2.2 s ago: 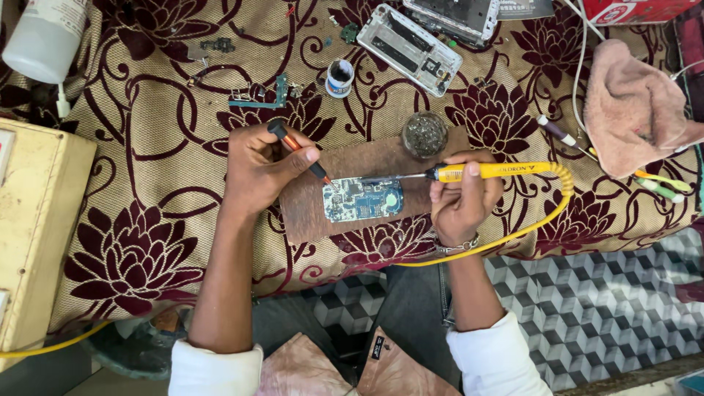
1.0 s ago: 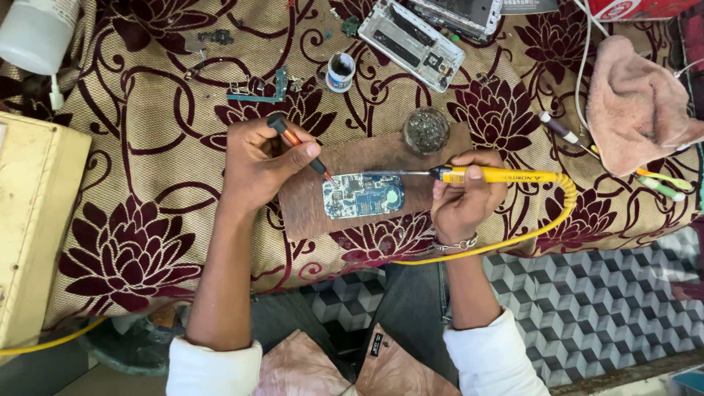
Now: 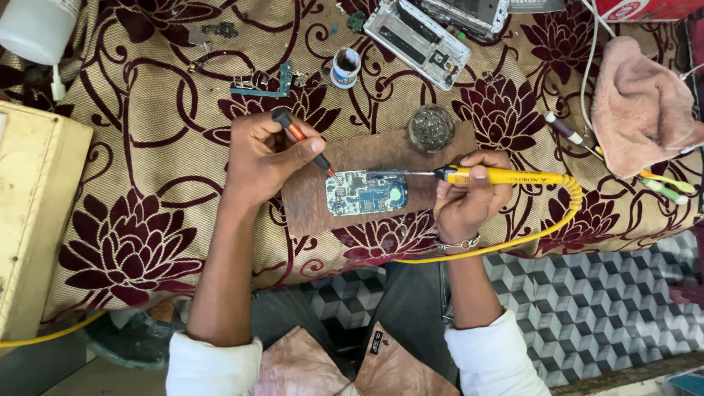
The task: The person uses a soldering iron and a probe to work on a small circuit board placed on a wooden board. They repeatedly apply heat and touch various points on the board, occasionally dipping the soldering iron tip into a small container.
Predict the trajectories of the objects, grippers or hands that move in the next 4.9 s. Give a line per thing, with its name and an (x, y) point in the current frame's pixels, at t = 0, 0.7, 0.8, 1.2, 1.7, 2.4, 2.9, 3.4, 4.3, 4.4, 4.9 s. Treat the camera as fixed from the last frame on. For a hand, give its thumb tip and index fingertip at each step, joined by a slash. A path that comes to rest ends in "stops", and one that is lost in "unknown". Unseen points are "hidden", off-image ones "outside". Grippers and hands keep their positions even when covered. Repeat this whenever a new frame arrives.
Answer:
yellow soldering iron: (469, 175) (470, 166) (467, 164) (456, 162) (455, 162) (458, 162) (462, 161) (461, 162) (465, 163) (467, 163) (461, 162)
right hand: (481, 167)/(475, 162) (490, 156)/(476, 153) (488, 154)/(471, 152) (472, 154)/(457, 150) (470, 153)/(454, 149) (472, 152)/(460, 147) (479, 151)/(463, 147) (478, 153)/(463, 148) (482, 153)/(468, 149) (483, 153)/(470, 149) (480, 154)/(463, 149)

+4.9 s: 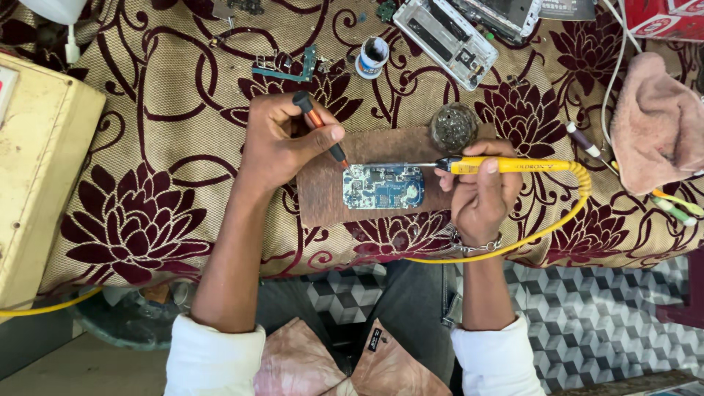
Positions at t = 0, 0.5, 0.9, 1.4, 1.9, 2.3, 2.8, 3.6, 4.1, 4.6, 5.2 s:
yellow soldering iron: (473, 165) (468, 164) (466, 164) (463, 164) (469, 165) (473, 167) (478, 170) (485, 173) (486, 172) (481, 169) (478, 168)
right hand: (494, 158)/(476, 153) (487, 160)/(471, 151) (483, 161)/(467, 151) (480, 162)/(463, 150) (483, 158)/(471, 150) (488, 157)/(476, 153) (494, 163)/(484, 156) (502, 167)/(491, 158) (505, 163)/(491, 157) (501, 161)/(486, 155) (498, 161)/(481, 154)

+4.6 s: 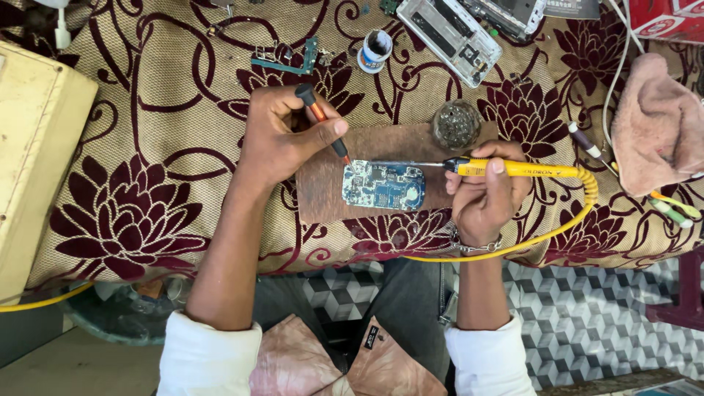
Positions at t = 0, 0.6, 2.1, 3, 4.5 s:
right hand: (501, 160)/(486, 153) (498, 159)/(481, 152) (494, 162)/(483, 154) (497, 160)/(486, 152) (510, 166)/(502, 160)

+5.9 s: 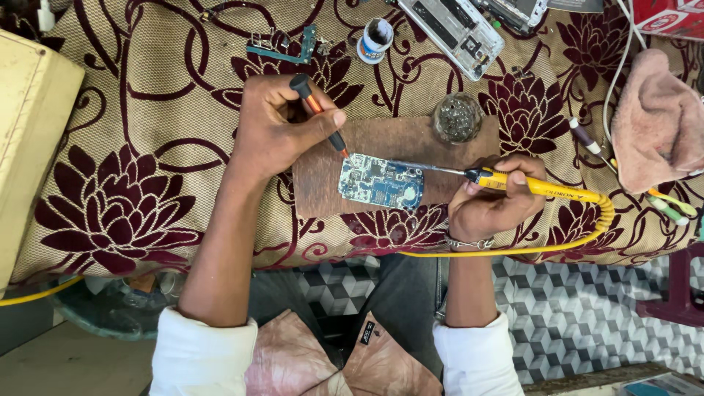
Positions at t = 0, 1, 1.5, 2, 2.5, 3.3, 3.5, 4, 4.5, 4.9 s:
yellow soldering iron: (499, 181) (502, 187) (499, 181) (500, 186) (502, 190) (501, 188) (502, 190) (505, 190) (504, 186) (517, 179)
right hand: (527, 173)/(508, 168) (531, 181)/(513, 174) (527, 173)/(507, 168) (528, 179)/(511, 174) (529, 185)/(514, 179) (533, 185)/(511, 177) (533, 184)/(511, 177) (533, 186)/(519, 181) (542, 188)/(520, 178) (543, 172)/(527, 171)

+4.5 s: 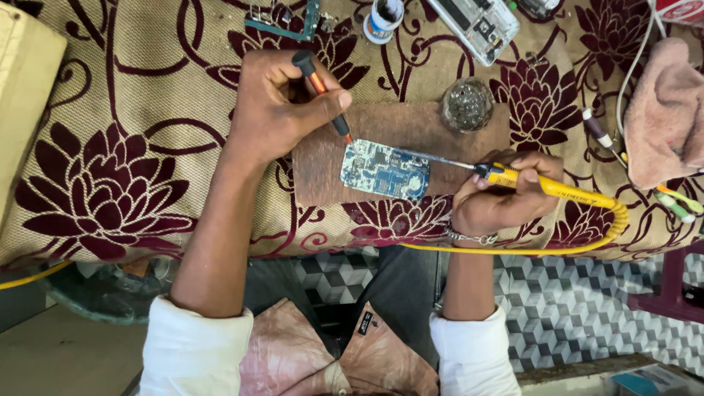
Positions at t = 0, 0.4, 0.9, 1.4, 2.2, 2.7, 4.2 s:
yellow soldering iron: (509, 178) (524, 171) (528, 154) (524, 160) (523, 151) (529, 151) (513, 140)
orange and black screwdriver probe: (322, 96) (326, 95) (330, 94) stops
left hand: (346, 96)/(335, 101) (351, 96)/(338, 99) (353, 94)/(340, 101) (357, 96)/(342, 102) stops
right hand: (548, 181)/(526, 170) (551, 165)/(534, 163) (541, 132)/(535, 139) (536, 142)/(536, 143) (529, 136)/(532, 135) (539, 130)/(541, 134) (545, 127)/(524, 128)

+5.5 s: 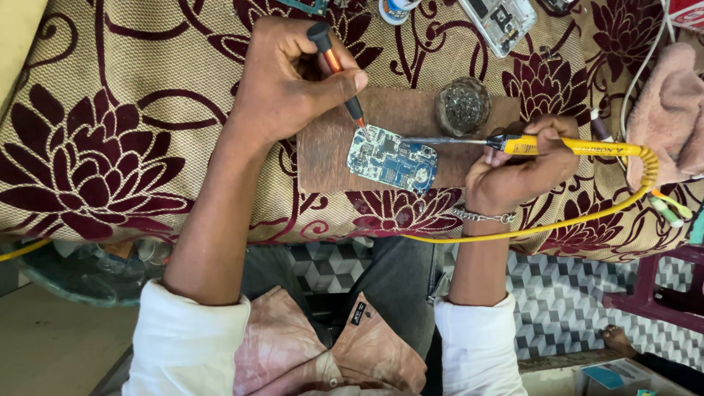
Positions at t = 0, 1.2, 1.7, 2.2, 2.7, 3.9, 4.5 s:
right hand: (571, 142)/(548, 131) (570, 140)/(553, 131) (568, 138)/(549, 131) (565, 140)/(544, 136) (568, 135)/(545, 133) (564, 126)/(540, 125) (559, 122)/(530, 128)

